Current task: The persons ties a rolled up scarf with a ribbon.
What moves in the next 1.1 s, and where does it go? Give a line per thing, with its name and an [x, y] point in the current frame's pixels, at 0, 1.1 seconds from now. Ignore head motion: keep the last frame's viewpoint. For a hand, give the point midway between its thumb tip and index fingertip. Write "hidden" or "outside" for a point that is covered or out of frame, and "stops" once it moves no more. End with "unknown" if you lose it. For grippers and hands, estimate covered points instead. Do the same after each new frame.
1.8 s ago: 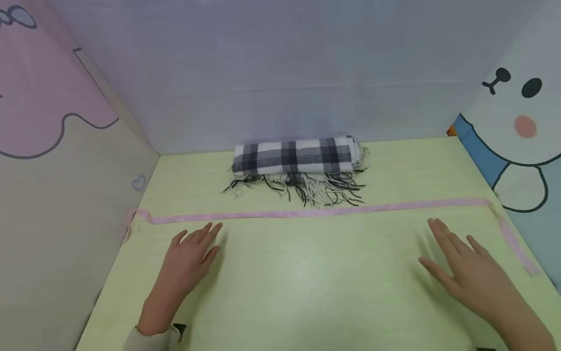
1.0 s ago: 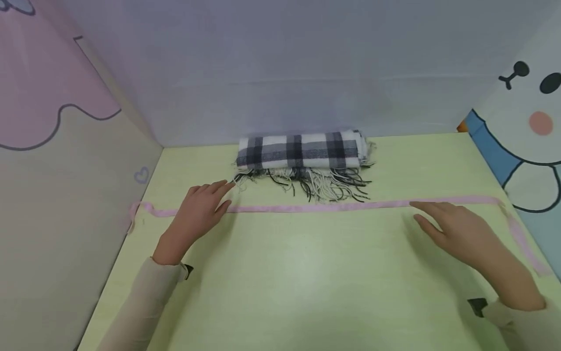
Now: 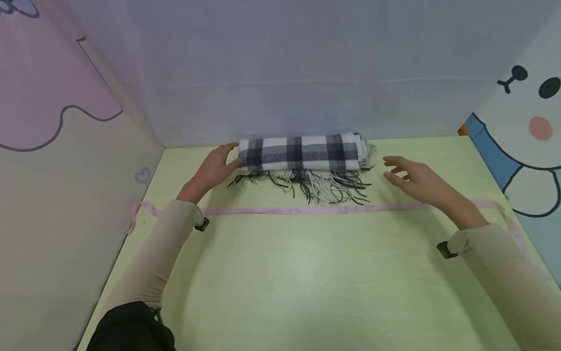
left hand: [238, 152] [249, 141]
right hand: [381, 167] [357, 141]

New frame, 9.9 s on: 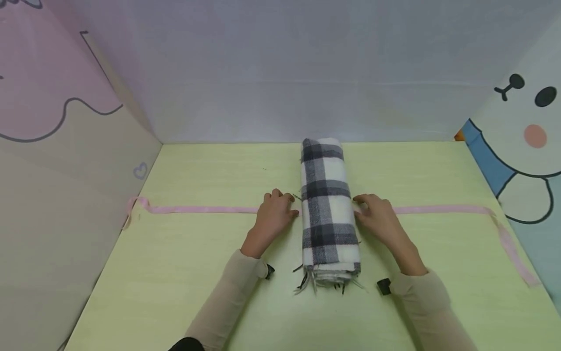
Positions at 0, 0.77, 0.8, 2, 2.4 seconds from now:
pink satin ribbon: [300, 212] [298, 205] [298, 205] [346, 190] [345, 186]
left hand: [294, 206] [292, 201] [291, 201] [302, 185] [308, 177]
right hand: [353, 206] [352, 202] [352, 202] [344, 187] [342, 179]

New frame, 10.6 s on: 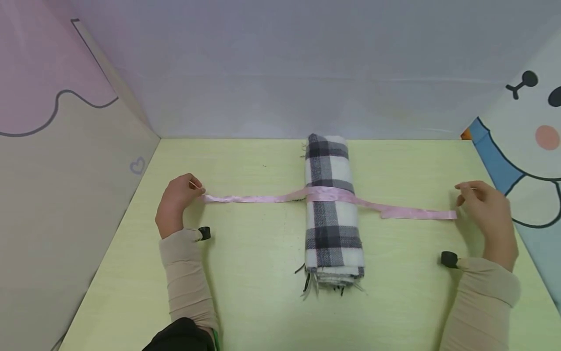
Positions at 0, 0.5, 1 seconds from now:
left hand: [201, 189] [229, 177] [299, 185]
right hand: [458, 186] [407, 186] [365, 199]

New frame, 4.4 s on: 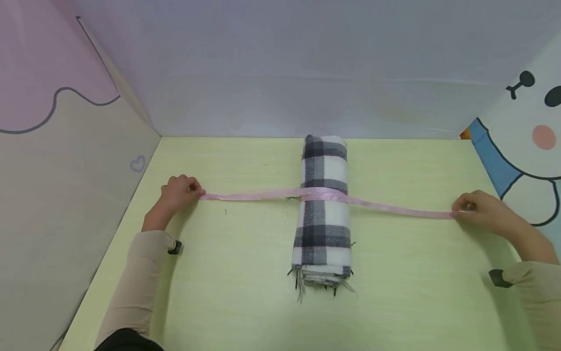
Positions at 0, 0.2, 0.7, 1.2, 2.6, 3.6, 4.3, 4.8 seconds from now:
left hand: [200, 192] [199, 193] [209, 193] [251, 214] [280, 199] [276, 183] [259, 180] [252, 180]
right hand: [453, 212] [450, 212] [442, 213] [405, 226] [358, 208] [369, 194] [388, 196] [395, 198]

